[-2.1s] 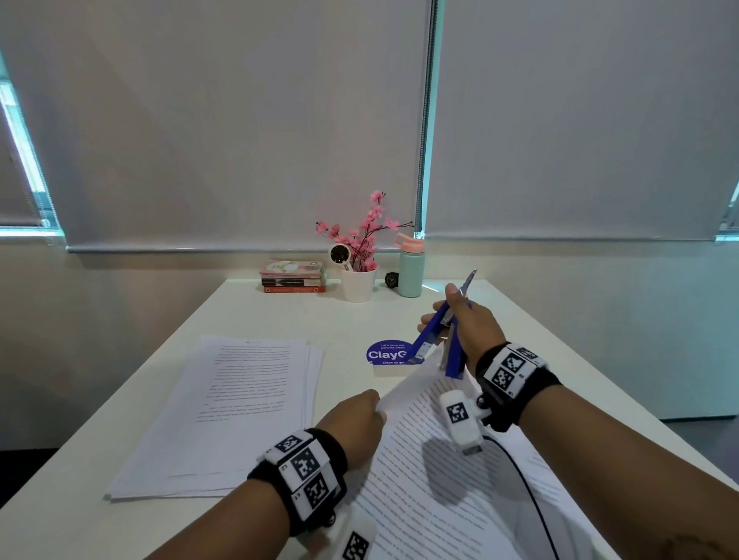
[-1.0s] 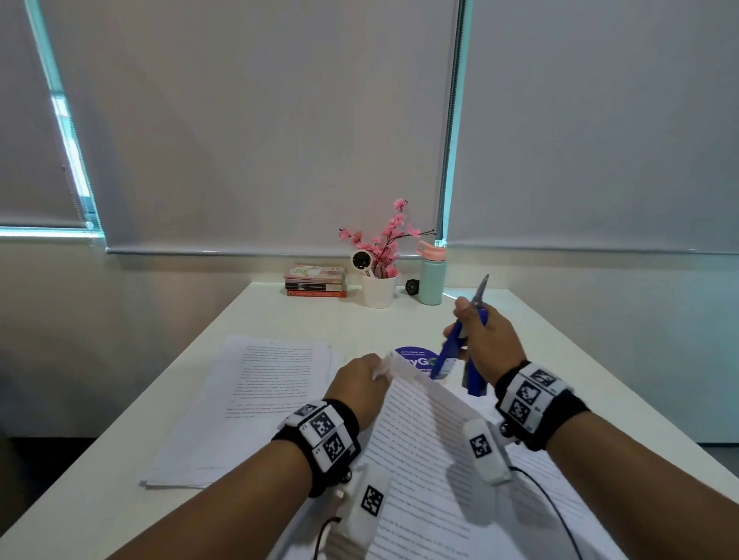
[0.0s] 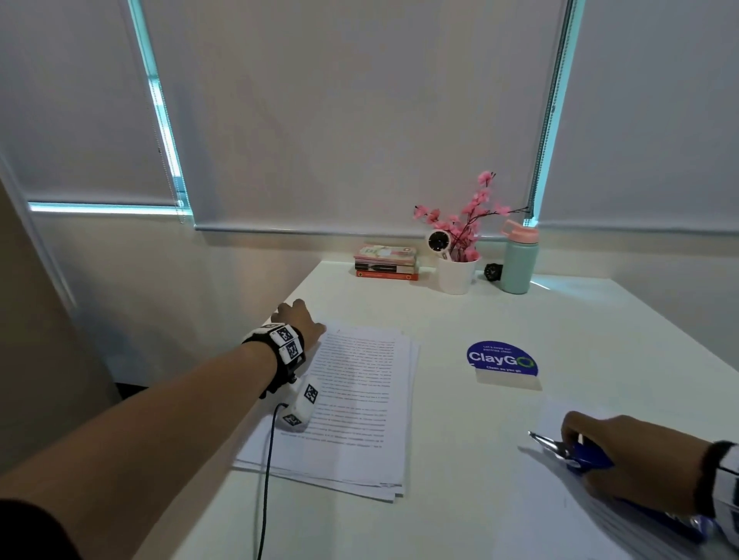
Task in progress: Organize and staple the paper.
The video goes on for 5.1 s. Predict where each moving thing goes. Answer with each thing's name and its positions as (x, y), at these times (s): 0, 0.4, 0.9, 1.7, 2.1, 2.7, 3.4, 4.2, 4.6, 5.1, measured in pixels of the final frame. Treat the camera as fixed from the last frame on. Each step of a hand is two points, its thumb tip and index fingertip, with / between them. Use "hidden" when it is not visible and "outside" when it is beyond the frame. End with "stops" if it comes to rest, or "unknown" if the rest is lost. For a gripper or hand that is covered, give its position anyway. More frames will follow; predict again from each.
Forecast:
blue stapler: (618, 479) (664, 452) (720, 504) (667, 497) (654, 497) (646, 500) (669, 498) hidden hidden hidden
printed paper set with half page of text: (589, 514) (589, 514) (589, 514) outside (635, 559) (633, 557) (573, 504) (576, 541) (576, 541) (578, 546)
left hand: (324, 325)/(301, 308) (495, 403)/(493, 389) (584, 522)/(550, 469) (587, 544)/(553, 473) (591, 540)/(601, 470) (588, 544)/(594, 470) (542, 498)/(526, 450) (535, 534)/(537, 444) (533, 535)/(542, 453) (534, 537)/(537, 457)
right hand: (583, 479)/(570, 453) (616, 416)/(596, 372) (667, 459)/(632, 417) (615, 449)/(582, 427) (601, 447)/(574, 431) (589, 444)/(571, 434) (608, 445)/(574, 419) (562, 511)/(518, 490) (549, 511)/(503, 489) (544, 510)/(501, 486)

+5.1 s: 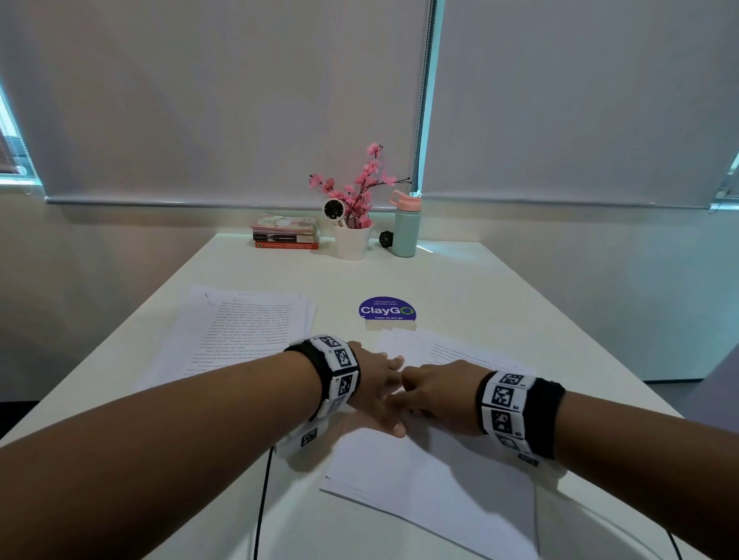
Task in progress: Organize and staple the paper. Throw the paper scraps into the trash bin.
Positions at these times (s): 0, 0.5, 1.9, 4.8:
blue stapler: hidden (420, 390) (436, 316) hidden
printed paper set with half page of text: (439, 436) (442, 429) (436, 422) (436, 422)
left hand: (402, 432)/(409, 376) (407, 422)/(402, 378) (387, 401)/(381, 402) unknown
right hand: (409, 409)/(378, 400) (415, 388)/(387, 372) (439, 318)/(429, 317) unknown

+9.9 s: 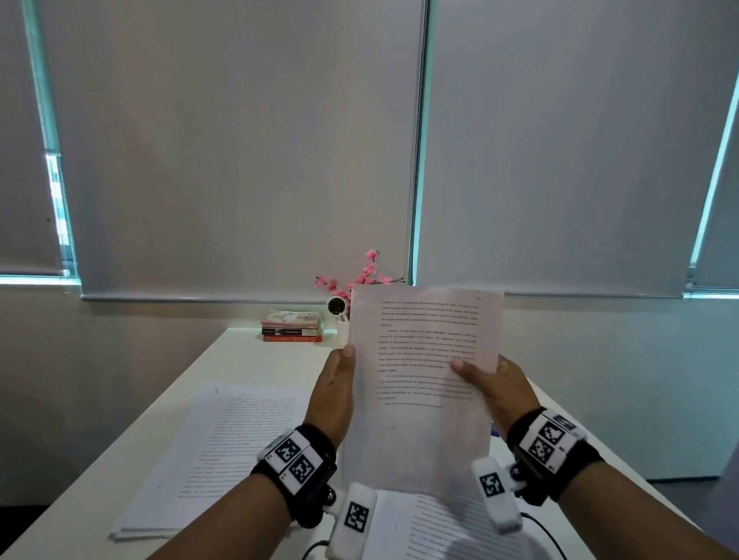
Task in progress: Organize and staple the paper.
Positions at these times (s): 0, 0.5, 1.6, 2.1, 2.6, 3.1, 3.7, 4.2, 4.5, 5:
blue stapler: (494, 432) (494, 432) hidden (447, 331) (424, 338) (437, 342) (461, 443) (486, 434) (506, 455) (502, 490)
printed paper set with half page of text: (423, 390) (416, 383) (360, 448) (390, 458) (402, 475) (382, 476) (235, 439) (241, 448) stops
printed paper set with long block of text: (450, 535) (450, 535) (450, 535) (450, 535) (450, 535) (450, 535) (450, 535) (450, 535) (450, 535) (469, 514)
left hand: (351, 345)/(369, 346) (351, 352)/(361, 361) (323, 408)/(316, 425) (347, 412)/(335, 425) (369, 416)/(363, 431) (338, 426)/(333, 440) (186, 417)/(181, 415) (271, 414)/(263, 383) (411, 471)/(412, 451) (424, 515)/(381, 489)
right hand: (453, 364)/(452, 353) (449, 361)/(448, 348) (446, 401)/(452, 397) (443, 321)/(444, 318) (427, 311)/(425, 342) (441, 308)/(434, 327) (425, 433)/(448, 441) (465, 419)/(465, 392) (480, 432)/(466, 406) (477, 463)/(453, 441)

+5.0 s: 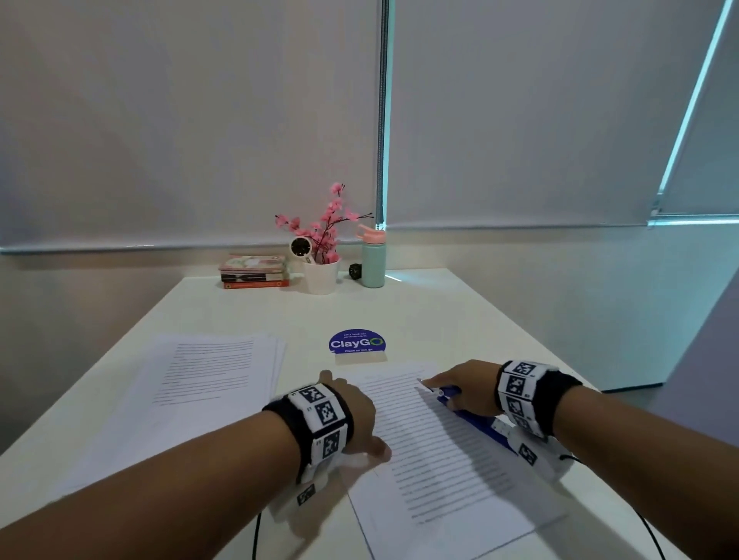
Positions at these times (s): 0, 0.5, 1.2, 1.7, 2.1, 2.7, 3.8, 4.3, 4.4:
blue stapler: (473, 417) (450, 424) (423, 417) (421, 416) (423, 420) (423, 418) (414, 383) (404, 387) (401, 403)
printed paper set with long block of text: (441, 453) (435, 461) (431, 470) (433, 471) (425, 461) (427, 459) (423, 462) (420, 462) (422, 472)
left hand: (396, 449)/(353, 427) (411, 460)/(403, 407) (408, 461)/(400, 413) (403, 460)/(396, 414) (365, 420)/(353, 412) (366, 419)/(361, 406) (374, 430)/(382, 407) (378, 422)/(347, 411) (368, 473)/(335, 433)
right hand: (450, 394)/(426, 375) (420, 401)/(403, 388) (397, 393)/(384, 381) (392, 393)/(387, 372) (390, 394)/(383, 388) (386, 394)/(375, 386) (383, 370)/(371, 334) (393, 391)/(371, 365) (397, 405)/(366, 382)

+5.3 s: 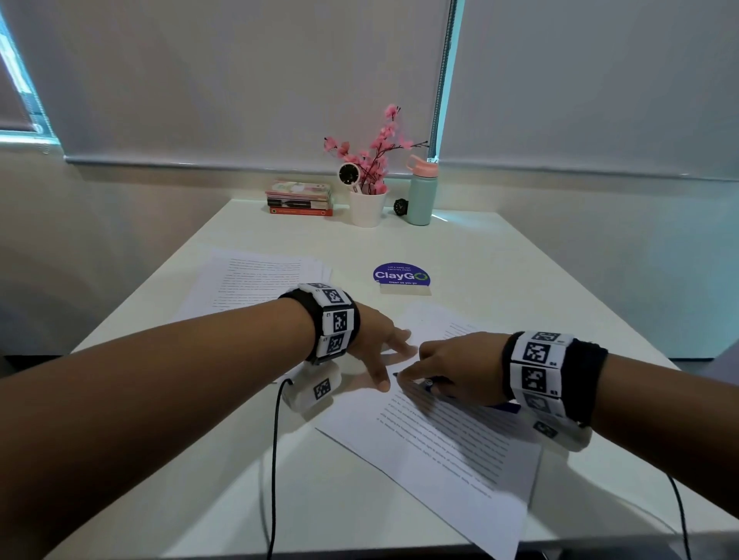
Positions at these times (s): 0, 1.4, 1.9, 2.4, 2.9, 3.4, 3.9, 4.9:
blue stapler: (456, 390) hidden hidden hidden (473, 392) (464, 397) (460, 395) (439, 344)
printed paper set with long block of text: (439, 413) (448, 410) (448, 411) (447, 411) (443, 411) (444, 413) (445, 416) (450, 399)
left hand: (390, 387)/(413, 348) (402, 356)/(402, 343) unknown
right hand: (426, 382)/(394, 373) (432, 354)/(409, 341) unknown

